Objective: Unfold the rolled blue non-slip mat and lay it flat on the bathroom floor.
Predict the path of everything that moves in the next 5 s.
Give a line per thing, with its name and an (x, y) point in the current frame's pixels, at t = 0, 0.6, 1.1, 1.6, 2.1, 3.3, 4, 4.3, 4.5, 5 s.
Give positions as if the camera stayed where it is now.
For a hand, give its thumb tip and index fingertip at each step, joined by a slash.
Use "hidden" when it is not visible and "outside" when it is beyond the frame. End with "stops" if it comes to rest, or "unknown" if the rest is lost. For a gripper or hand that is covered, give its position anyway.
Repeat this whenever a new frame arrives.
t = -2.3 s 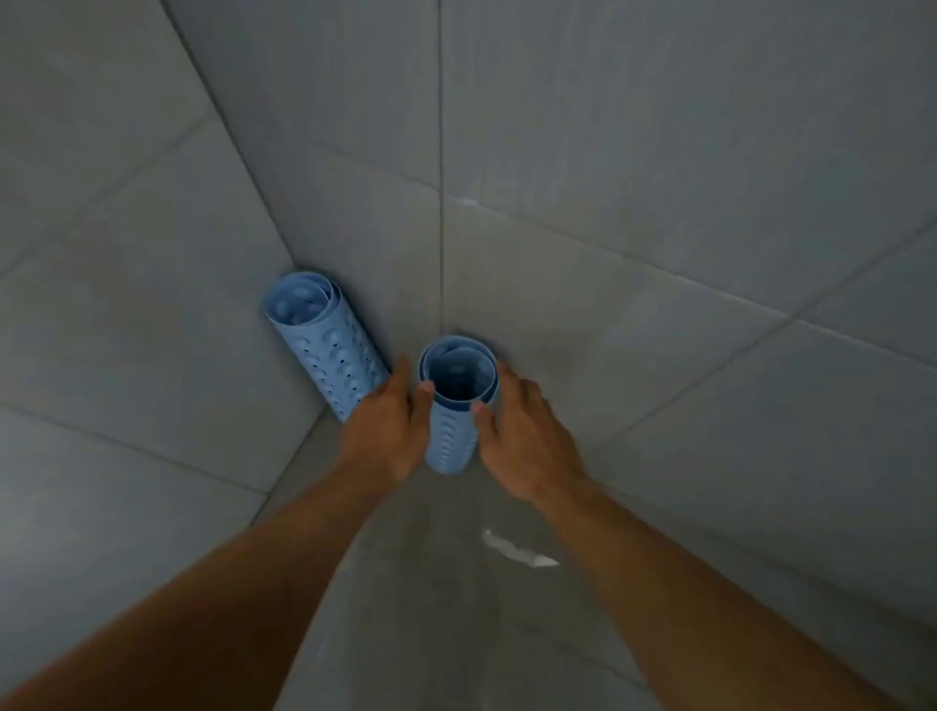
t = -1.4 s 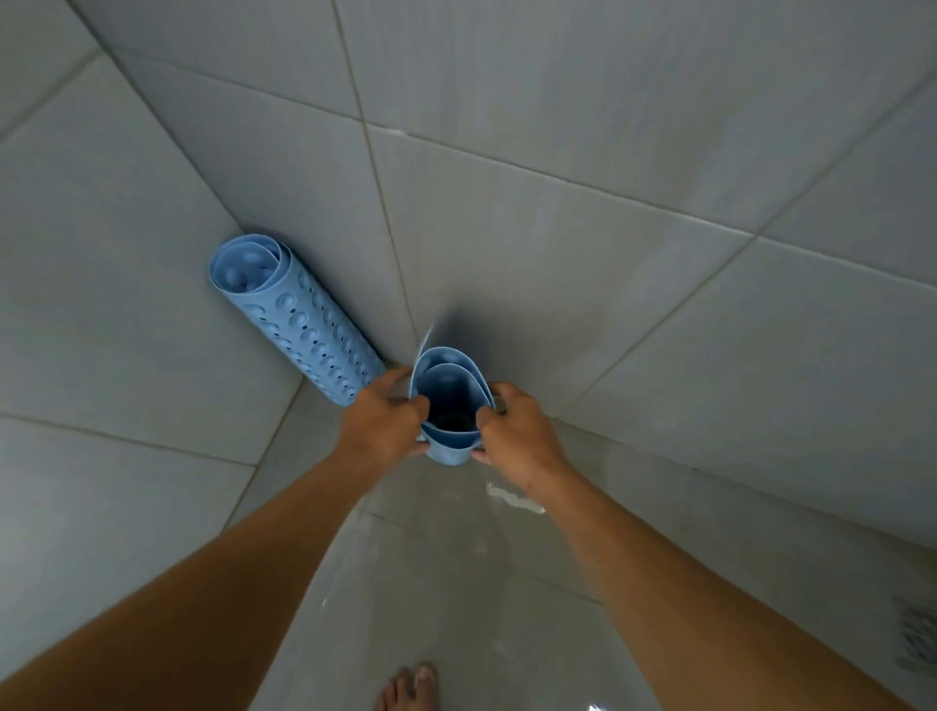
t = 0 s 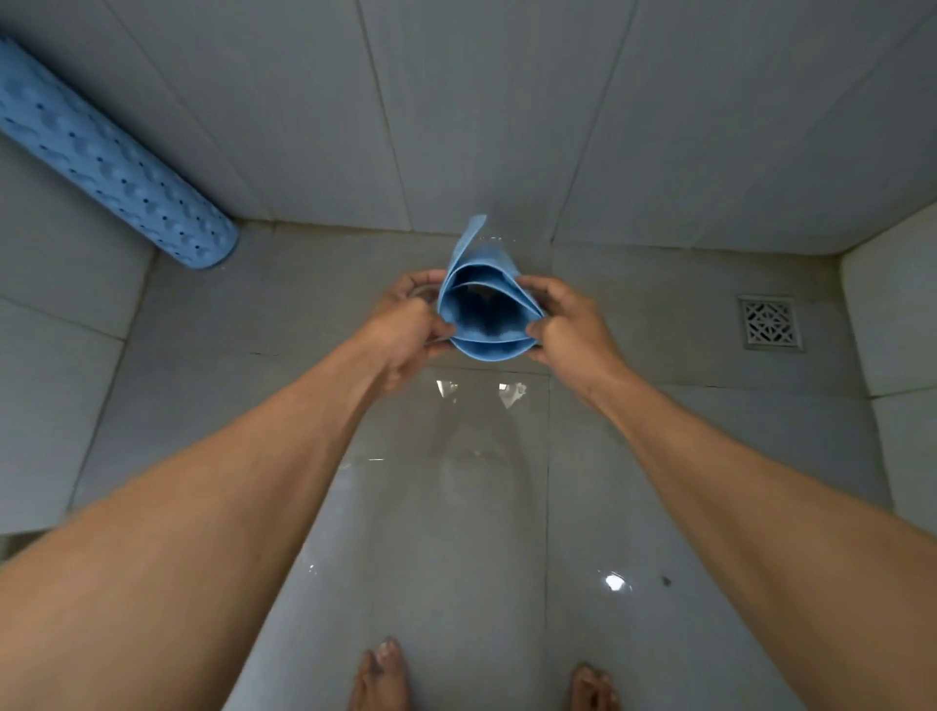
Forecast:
blue non-slip mat: (486, 301) (463, 360) (448, 372) (448, 367) (453, 391) (417, 381) (422, 382) (433, 386) (439, 388) (446, 388)
left hand: (449, 336)/(454, 284) (404, 345)/(436, 357) (406, 415)/(376, 390) (410, 443)/(397, 411) (419, 448)/(400, 411) (398, 407)/(380, 373) (400, 409)/(382, 377) (414, 410)/(401, 378) (428, 414)/(413, 382) (453, 418)/(437, 385)
right hand: (532, 339)/(510, 287) (502, 391)/(498, 365) (462, 421)/(491, 384) (469, 433)/(497, 393) (475, 419)/(473, 376) (430, 410)/(441, 368) (444, 417)/(460, 373) (461, 413)/(475, 376) (462, 417)/(497, 378) (482, 432)/(521, 392)

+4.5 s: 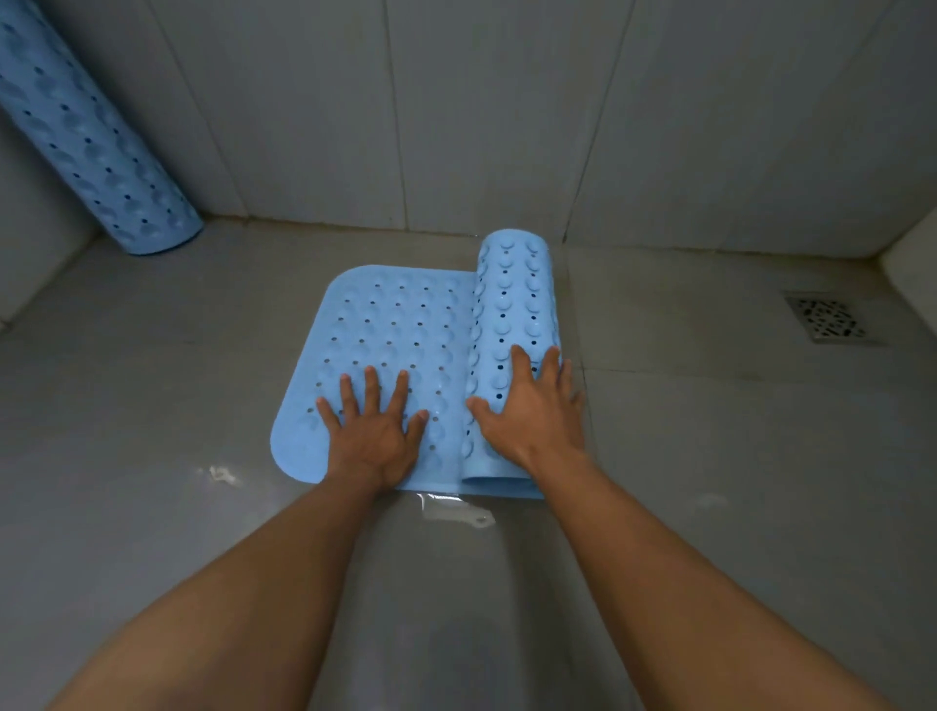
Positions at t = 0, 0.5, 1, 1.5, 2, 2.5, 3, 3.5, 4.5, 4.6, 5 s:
blue non-slip mat: (439, 364) (449, 363) (462, 367) (492, 375) (506, 376) (530, 383) (557, 389) (555, 393) (545, 380) (542, 375) (555, 383)
left hand: (421, 409)/(401, 368) (456, 414)/(434, 373) (478, 419)/(457, 378) (486, 427)/(473, 386) (564, 432)/(540, 390) (616, 438)/(598, 396) (682, 454)/(657, 408) (676, 456)/(655, 406) (592, 411)/(575, 372) (564, 393)/(547, 354) (420, 314)/(407, 283)
right hand: (473, 394)/(519, 345) (503, 418)/(554, 362) (573, 421)/(595, 356) (601, 441)/(600, 379) (630, 445)/(651, 388) (701, 455)/(706, 390) (757, 474)/(773, 396) (736, 465)/(755, 426) (656, 418)/(667, 384) (625, 399)/(637, 364) (486, 327)/(499, 296)

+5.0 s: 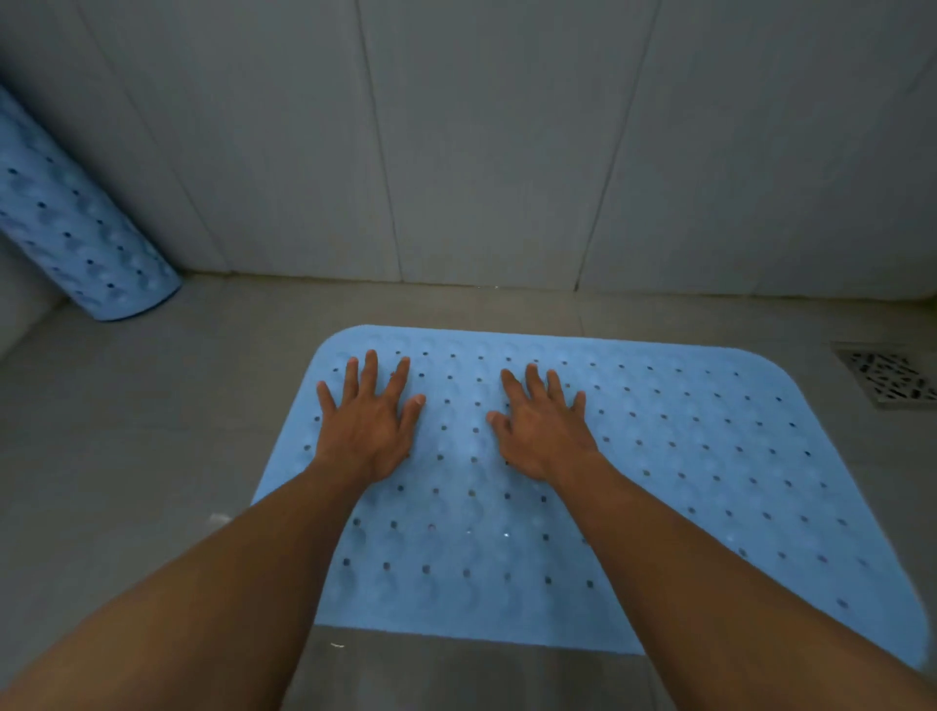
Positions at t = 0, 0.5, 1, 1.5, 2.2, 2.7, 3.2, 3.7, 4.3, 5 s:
blue non-slip mat: (578, 476) (548, 468) (543, 452) (560, 465) (532, 473) (547, 465) (543, 469) (546, 468) (554, 462) (561, 466)
left hand: (417, 394)/(402, 355) (410, 388)/(399, 345) (408, 384)/(397, 345) (417, 383)/(402, 345) (611, 396)/(594, 359) (616, 397)/(595, 355) (616, 399)/(596, 356) (533, 412)/(518, 374) (402, 488)/(390, 435) (400, 483)/(388, 431)
right hand: (494, 408)/(508, 367) (443, 380)/(455, 346) (444, 380)/(454, 345) (451, 378)/(462, 345) (658, 393)/(672, 363) (661, 390)/(683, 359) (660, 393)/(685, 360) (582, 406)/(604, 368) (436, 480)/(461, 430) (436, 484)/(455, 436)

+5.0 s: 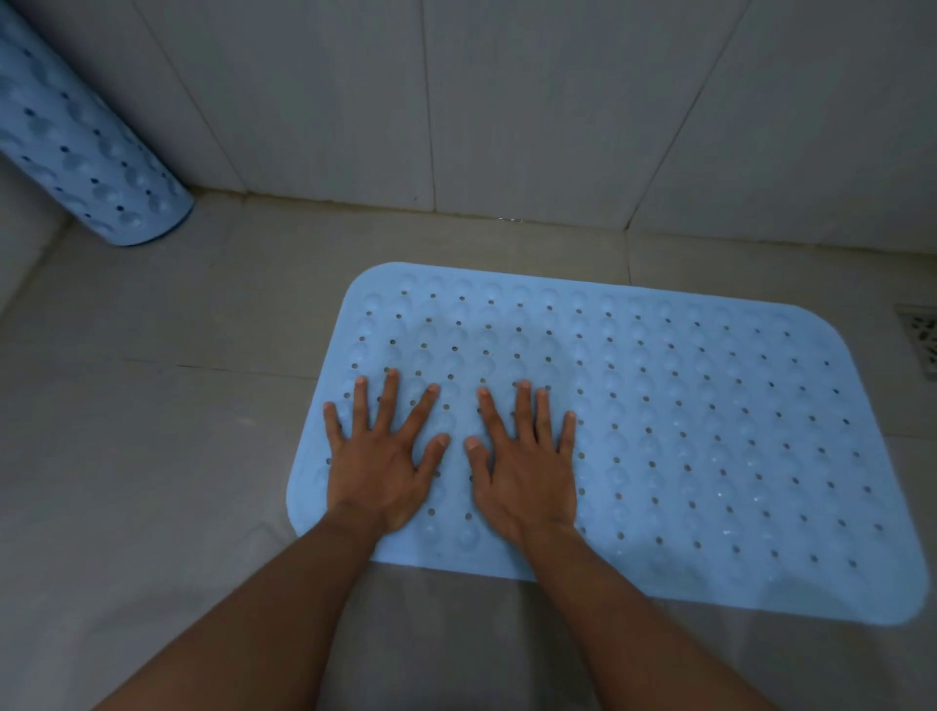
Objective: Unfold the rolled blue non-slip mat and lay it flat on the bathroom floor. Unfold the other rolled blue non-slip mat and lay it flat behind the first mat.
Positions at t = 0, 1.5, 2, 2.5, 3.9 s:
blue non-slip mat: (600, 428) (516, 419) (524, 408) (463, 372) (463, 372)
left hand: (440, 437)/(426, 383) (698, 470)/(679, 415) (699, 471)/(681, 416) (611, 401)/(597, 337) outside
right hand: (475, 439)/(493, 390) (734, 470)/(758, 421) (742, 472)/(771, 418) (694, 404)/(722, 339) outside

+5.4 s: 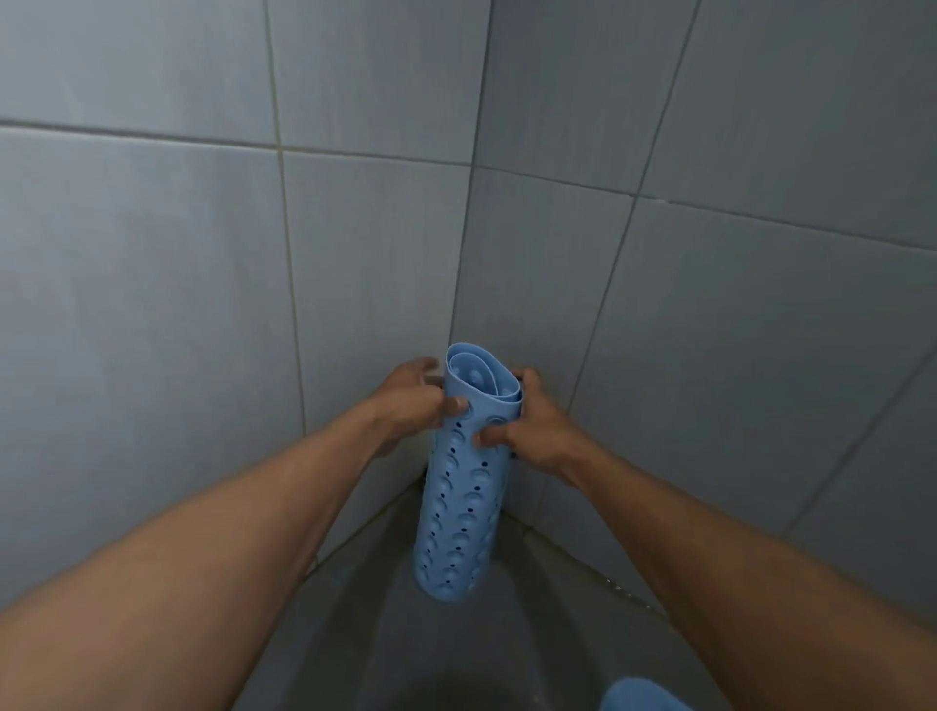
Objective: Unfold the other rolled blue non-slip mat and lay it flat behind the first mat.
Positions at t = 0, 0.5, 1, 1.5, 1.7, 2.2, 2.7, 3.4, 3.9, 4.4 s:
blue non-slip mat: (466, 472) (463, 475) (422, 545) (423, 666) (430, 704) outside outside outside outside outside
left hand: (465, 410)/(448, 366) (478, 410)/(454, 370) (500, 653)/(465, 509) unknown
right hand: (476, 439)/(499, 386) (479, 451)/(511, 395) (486, 686)/(520, 545) unknown

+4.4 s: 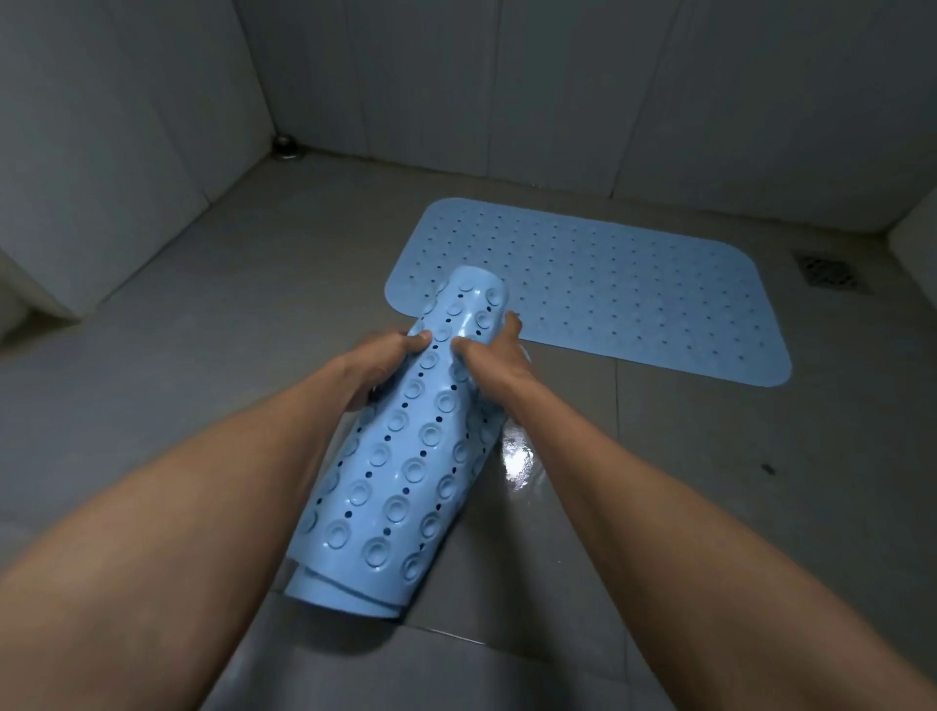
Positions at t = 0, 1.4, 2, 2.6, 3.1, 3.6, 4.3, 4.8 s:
blue non-slip mat: (410, 443) (542, 492) (604, 500) (612, 501) (564, 486) (562, 488) (536, 476) (548, 477)
left hand: (438, 335)/(436, 352) (542, 408)/(531, 398) (608, 412)/(611, 404) (563, 485)/(538, 435) (540, 479)/(513, 428) (523, 470)/(496, 425) (510, 464)/(484, 418) (555, 468)/(533, 426)
right hand: (459, 343)/(500, 315) (582, 423)/(601, 398) (685, 418)/(684, 403) (670, 459)/(685, 419) (573, 458)/(643, 403) (615, 453)/(655, 412) (583, 442)/(648, 401) (639, 466)/(675, 415)

